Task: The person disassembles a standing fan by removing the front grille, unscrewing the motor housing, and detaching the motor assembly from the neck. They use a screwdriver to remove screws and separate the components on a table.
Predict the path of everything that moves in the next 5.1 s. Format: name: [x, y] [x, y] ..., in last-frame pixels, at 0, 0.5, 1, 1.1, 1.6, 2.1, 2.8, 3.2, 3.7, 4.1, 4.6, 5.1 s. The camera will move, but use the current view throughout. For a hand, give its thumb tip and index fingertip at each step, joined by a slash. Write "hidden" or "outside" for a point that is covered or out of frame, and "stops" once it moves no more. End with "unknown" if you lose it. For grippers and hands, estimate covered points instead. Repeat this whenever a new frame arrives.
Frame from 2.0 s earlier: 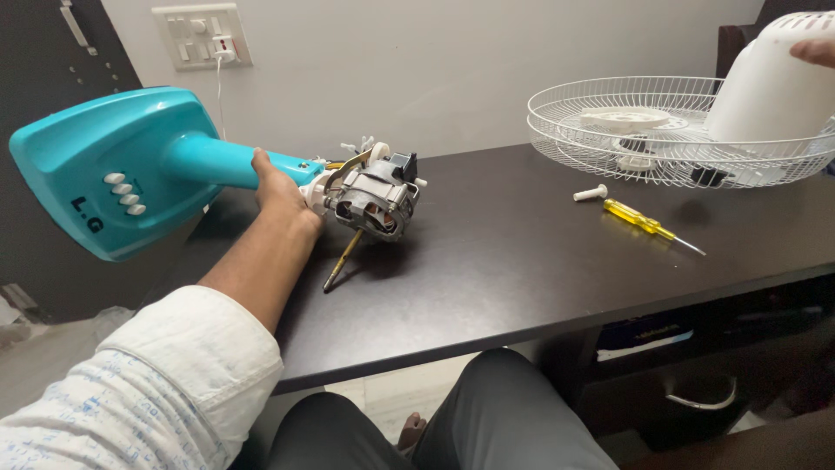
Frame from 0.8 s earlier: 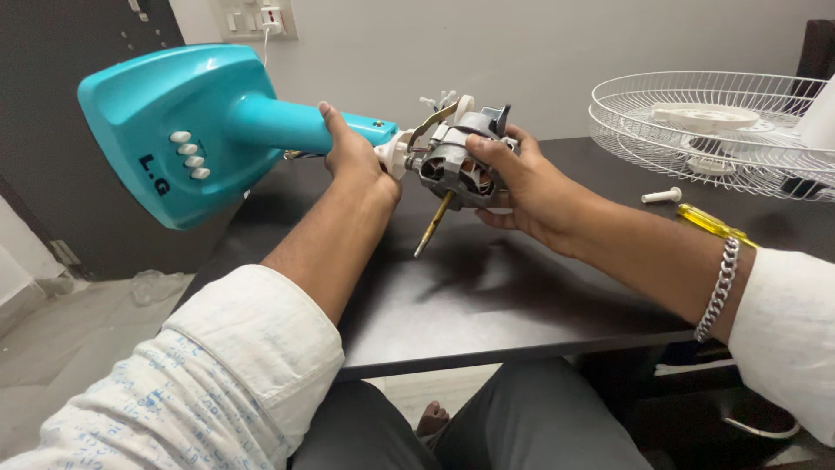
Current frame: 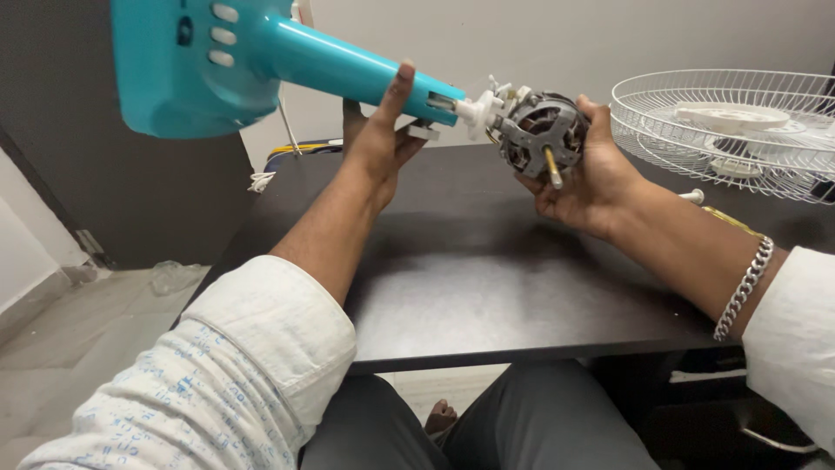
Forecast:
turquoise fan stand with motor: [342, 70] [332, 81] [337, 90] [343, 99] [344, 93] [341, 101] [344, 145] [348, 160] [364, 156] [362, 162] [350, 177] [345, 174]
white wing knob bolt: [423, 132] [417, 140] [423, 148] [426, 152] [419, 151] [421, 144] [441, 118] [446, 143] [452, 143] [446, 143] [441, 158] [442, 149]
left hand: [407, 71]/[363, 76] [412, 84]/[357, 85] [412, 95]/[381, 92] [412, 101]/[394, 96] [392, 70]/[393, 102] [364, 66]/[407, 113] [382, 126]/[394, 161] [386, 146]/[400, 179] [405, 152]/[367, 174] [473, 156]/[468, 125] [469, 178]/[454, 151] [462, 160]/[454, 139]
right hand: [586, 97]/[521, 135] [555, 91]/[517, 133] [533, 139]/[580, 118] [530, 146]/[578, 112] [555, 124]/[564, 104] [550, 172]/[593, 80] [591, 120]/[565, 149] [581, 148]/[555, 180] [548, 138]/[562, 117] [471, 208]/[480, 157] [461, 238]/[472, 175] [456, 234]/[477, 170]

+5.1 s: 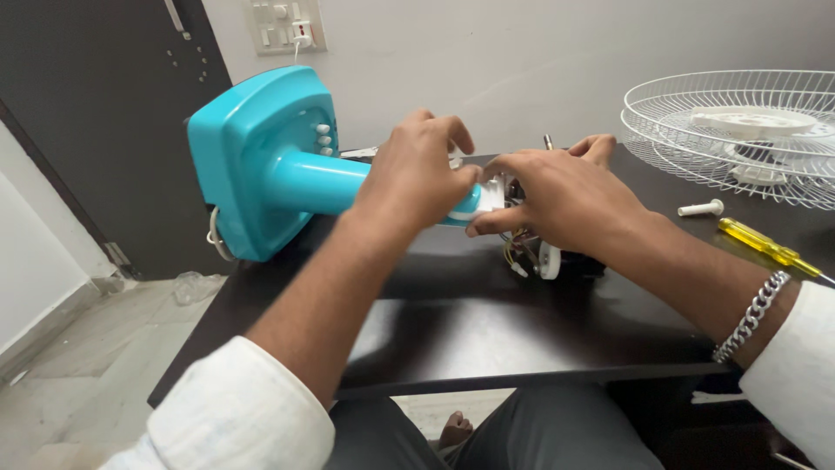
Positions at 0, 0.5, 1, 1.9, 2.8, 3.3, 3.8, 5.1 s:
turquoise fan stand with motor: [359, 187] [370, 186] [376, 184] [370, 185] [367, 182] [372, 180] [370, 179] [364, 181]
left hand: [477, 169]/[468, 148] [474, 188]/[460, 162] [457, 175]/[488, 143] [475, 177]/[473, 130] [458, 216]/[403, 171] [455, 212]/[398, 176] stops
right hand: [471, 245]/[492, 178] [472, 241]/[499, 174] [481, 207]/[504, 179] [478, 158]/[486, 148] [446, 170]/[438, 161] [452, 165]/[442, 142] [451, 161]/[432, 146] [455, 168]/[430, 141]

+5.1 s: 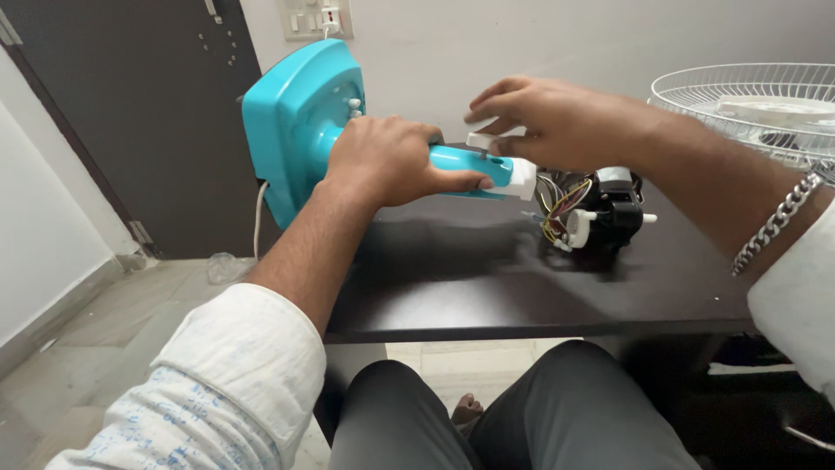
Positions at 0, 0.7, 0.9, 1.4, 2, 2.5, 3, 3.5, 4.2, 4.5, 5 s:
white wing knob bolt: [481, 141] [488, 135] [490, 143] [486, 134] [494, 139] [487, 142] [486, 140] [491, 144] [482, 147] [483, 140] [485, 169]
right hand: [489, 149]/[465, 123] [486, 140]/[478, 129] [489, 150]/[466, 152] [472, 146]/[478, 138] [494, 146]/[474, 146] [494, 154]/[472, 139] [480, 142]/[478, 141] [496, 146]/[470, 143] [487, 127]/[469, 109] [470, 155]/[483, 136] [491, 163]/[471, 159]

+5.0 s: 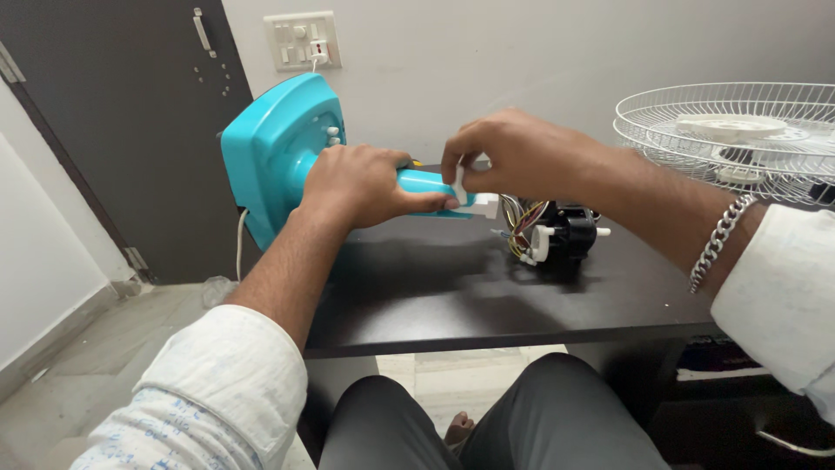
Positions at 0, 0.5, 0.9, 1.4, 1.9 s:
white wing knob bolt: [461, 184] [538, 154] [709, 183] [711, 208] [700, 210]
right hand: [467, 179]/[448, 176] [556, 163]/[552, 144] [726, 195]/[722, 179] [725, 221]/[727, 207] [723, 215]/[727, 207]

